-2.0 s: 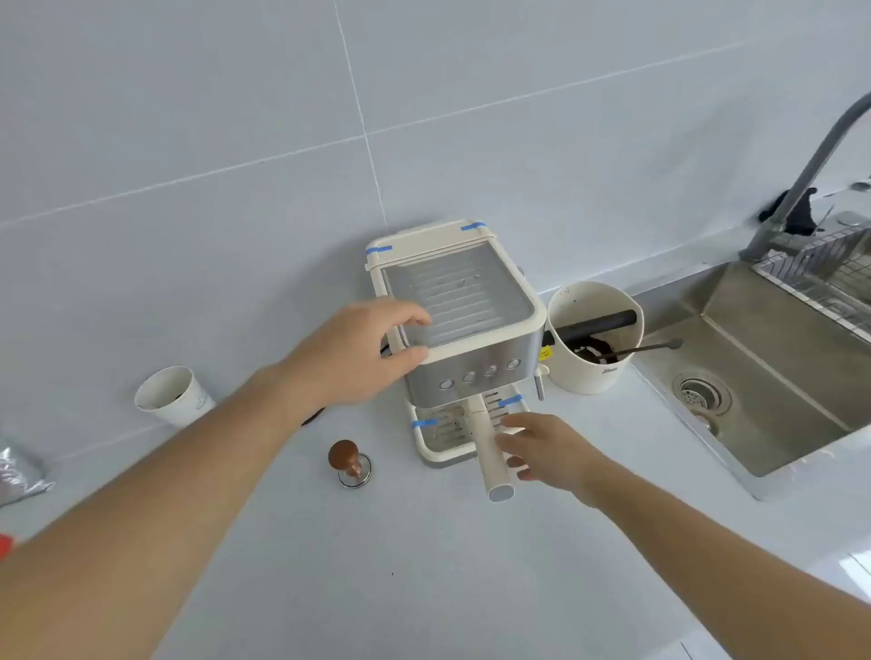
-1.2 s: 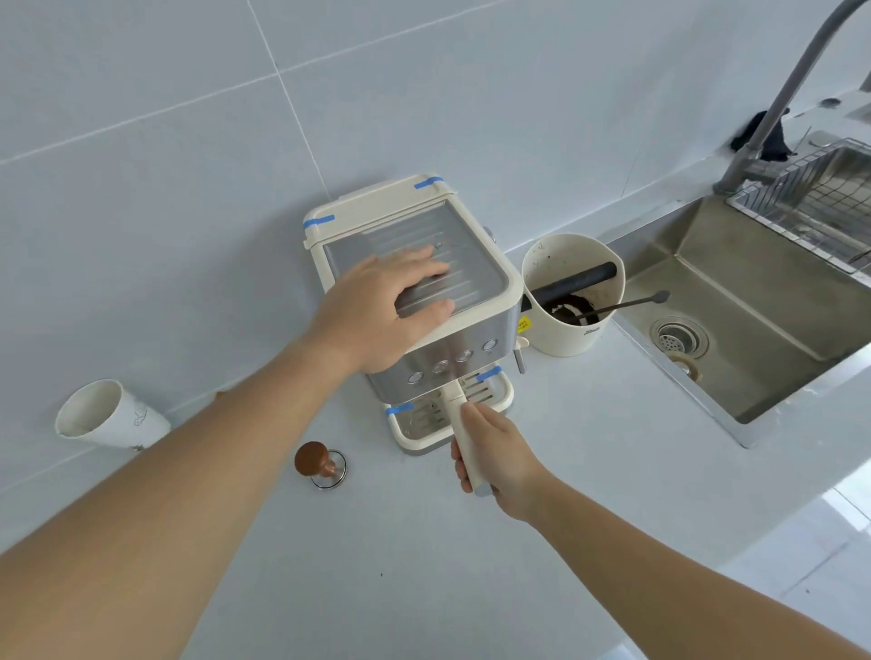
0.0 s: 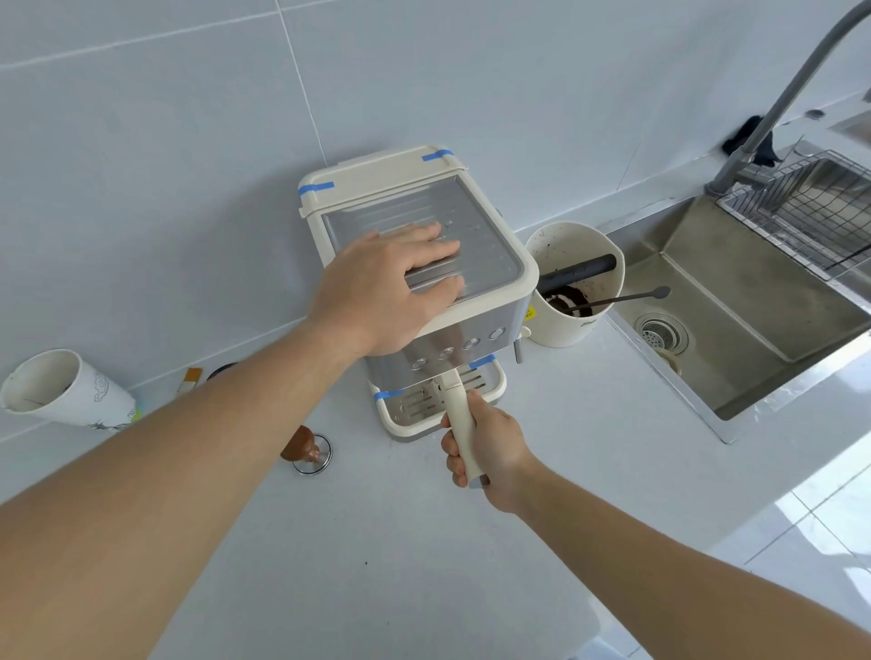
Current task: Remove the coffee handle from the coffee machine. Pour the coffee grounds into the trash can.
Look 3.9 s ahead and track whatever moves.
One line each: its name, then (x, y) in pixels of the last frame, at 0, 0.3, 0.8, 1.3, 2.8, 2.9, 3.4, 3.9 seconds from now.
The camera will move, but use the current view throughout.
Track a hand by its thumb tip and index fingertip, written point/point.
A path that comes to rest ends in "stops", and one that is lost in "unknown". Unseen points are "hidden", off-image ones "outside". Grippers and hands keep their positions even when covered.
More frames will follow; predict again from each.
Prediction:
cream-handled portafilter: (460, 422) (460, 420) (428, 425) (384, 422) (466, 467) (486, 469) (602, 443) (670, 343)
left hand: (459, 273)/(460, 236) (459, 272)/(459, 235) (459, 273)/(461, 237) (454, 273)/(457, 238) (448, 271)/(457, 237) (445, 273)/(457, 237) (442, 280)/(454, 244) (495, 249)/(476, 243)
right hand: (471, 392)/(445, 431) (473, 395)/(446, 428) (445, 401)/(416, 429) (355, 435)/(369, 414) (453, 533)/(454, 512) (484, 541)/(477, 517) (628, 516)/(593, 491) (677, 355)/(641, 371)

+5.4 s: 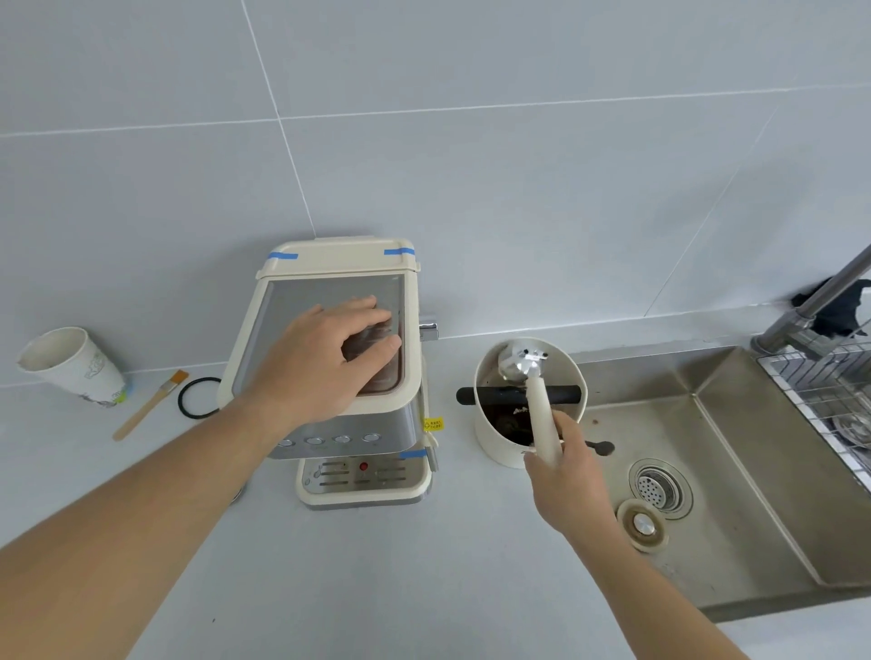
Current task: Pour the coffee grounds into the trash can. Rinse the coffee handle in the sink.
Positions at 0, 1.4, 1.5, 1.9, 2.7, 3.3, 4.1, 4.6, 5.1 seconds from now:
cream-handled portafilter: (539, 406) (542, 402) (543, 403) (551, 404) (589, 437) (730, 404) outside outside (844, 416)
left hand: (391, 340)/(392, 316) (391, 336)/(393, 312) (391, 337)/(392, 313) (390, 340)/(391, 315) (396, 341)/(390, 327) (408, 337)/(414, 331) (865, 373)/(858, 376) (865, 405)/(870, 395) (846, 410)/(846, 391)
right hand: (535, 452)/(544, 413) (536, 451)/(550, 420) (535, 451)/(546, 420) (537, 444)/(548, 424) (586, 472)/(555, 447) (735, 433)/(707, 428) outside/(857, 423) outside outside

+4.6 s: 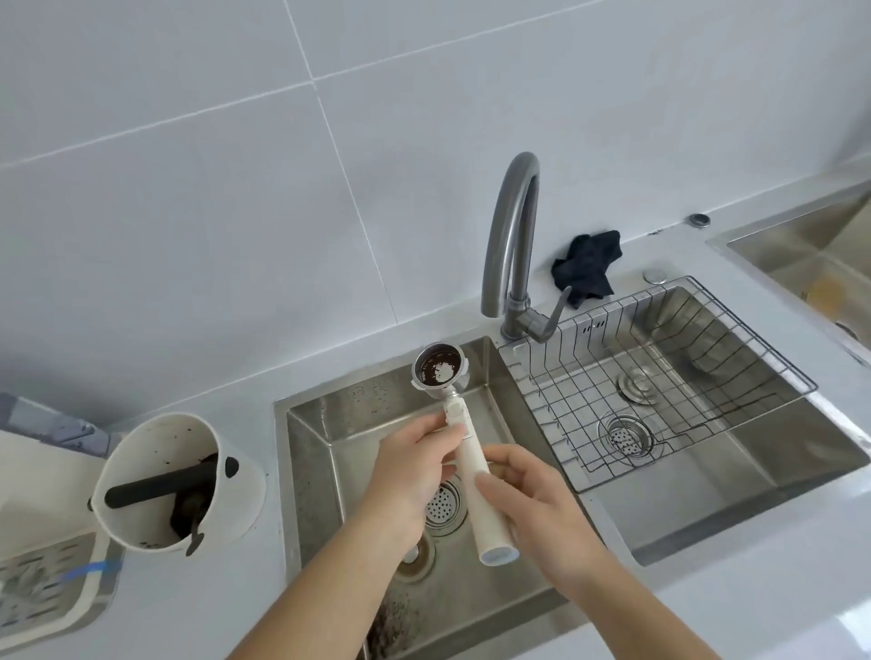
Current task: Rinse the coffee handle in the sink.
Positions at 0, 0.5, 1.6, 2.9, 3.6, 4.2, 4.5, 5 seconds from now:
cream-handled portafilter: (464, 444) (459, 442) (480, 428) (453, 481) (464, 455) (479, 440) (473, 455) (462, 443)
left hand: (463, 431)/(471, 417) (463, 434)/(466, 410) (483, 417)/(490, 396) (460, 463)/(470, 449) (468, 444)/(477, 427) (480, 427)/(489, 420) (477, 437)/(486, 431) (463, 428)/(475, 410)
right hand: (477, 480)/(462, 461) (560, 295)/(561, 281) (579, 304)/(569, 316) (572, 301)/(566, 302) (568, 298)/(563, 298) stops

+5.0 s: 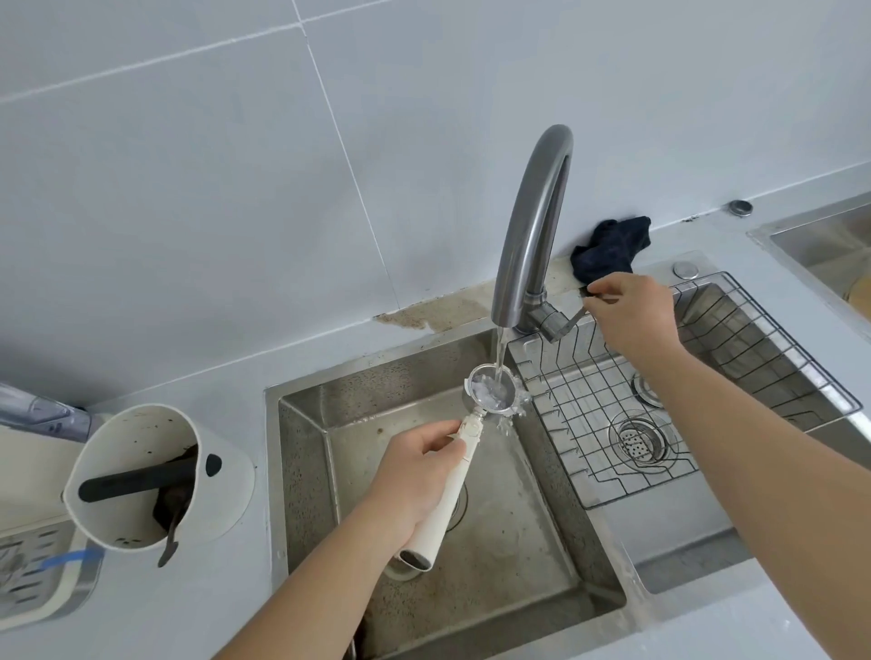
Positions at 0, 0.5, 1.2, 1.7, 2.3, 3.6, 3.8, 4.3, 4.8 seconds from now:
cream-handled portafilter: (463, 457) (470, 434) (499, 405) (499, 391) (473, 463) (423, 402) (416, 404) (397, 429) (390, 465)
left hand: (465, 441)/(479, 421) (474, 419)/(484, 409) (506, 391)/(509, 398) (506, 383)/(507, 386) (486, 448)/(499, 436) (427, 420)/(431, 384) (415, 424)/(421, 390) (392, 454)/(400, 420) (395, 465)/(397, 435)

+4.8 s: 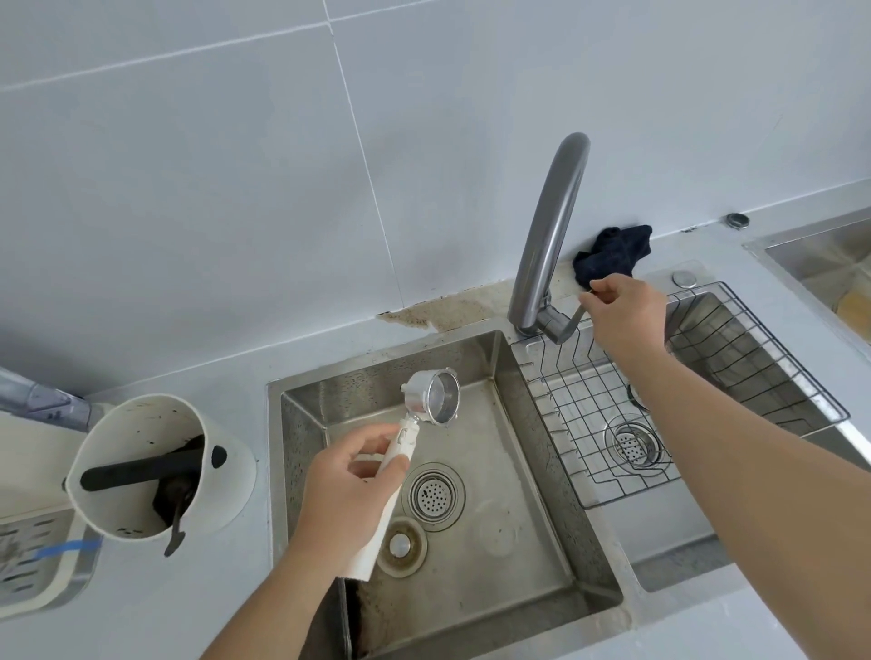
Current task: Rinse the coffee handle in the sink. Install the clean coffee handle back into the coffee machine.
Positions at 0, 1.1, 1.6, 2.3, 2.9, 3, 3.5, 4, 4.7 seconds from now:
cream-handled portafilter: (399, 460) (391, 491) (358, 529) outside outside outside outside outside outside
left hand: (403, 460)/(407, 431) (394, 477)/(392, 443) (362, 516)/(362, 486) (189, 659)/(197, 619) outside outside outside outside outside
right hand: (588, 292)/(590, 288) (499, 461)/(490, 470) (350, 618)/(351, 608) outside outside outside outside outside outside

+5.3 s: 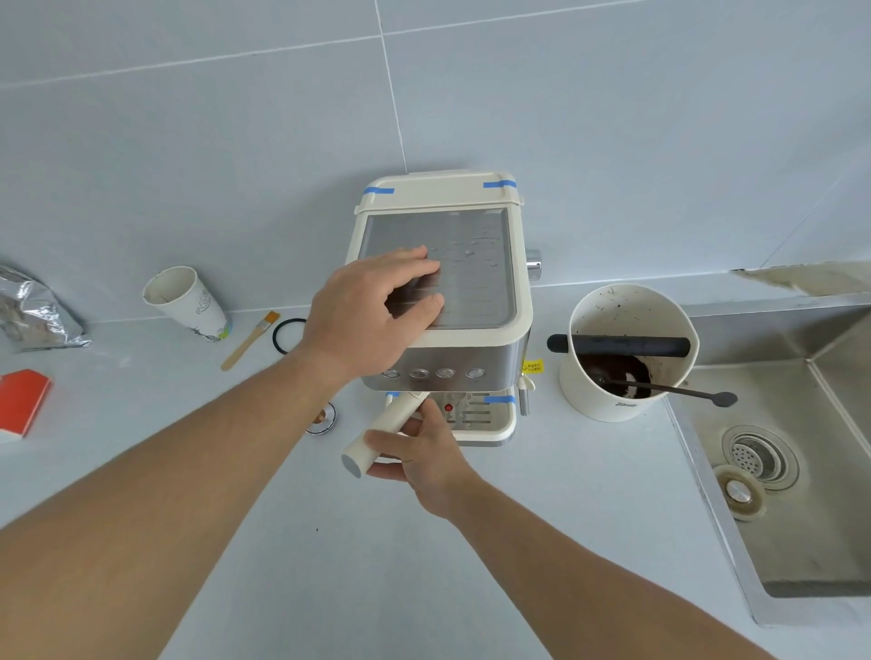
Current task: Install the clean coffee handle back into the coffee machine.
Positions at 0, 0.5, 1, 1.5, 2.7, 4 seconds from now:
cream-handled portafilter: (392, 420) (389, 417) (367, 401) (374, 403) (400, 430) (438, 436)
right hand: (362, 437)/(382, 405) (355, 433)/(380, 400) (338, 400)/(369, 387) (339, 406)/(369, 393) (372, 454)/(380, 421) (432, 462)/(420, 440)

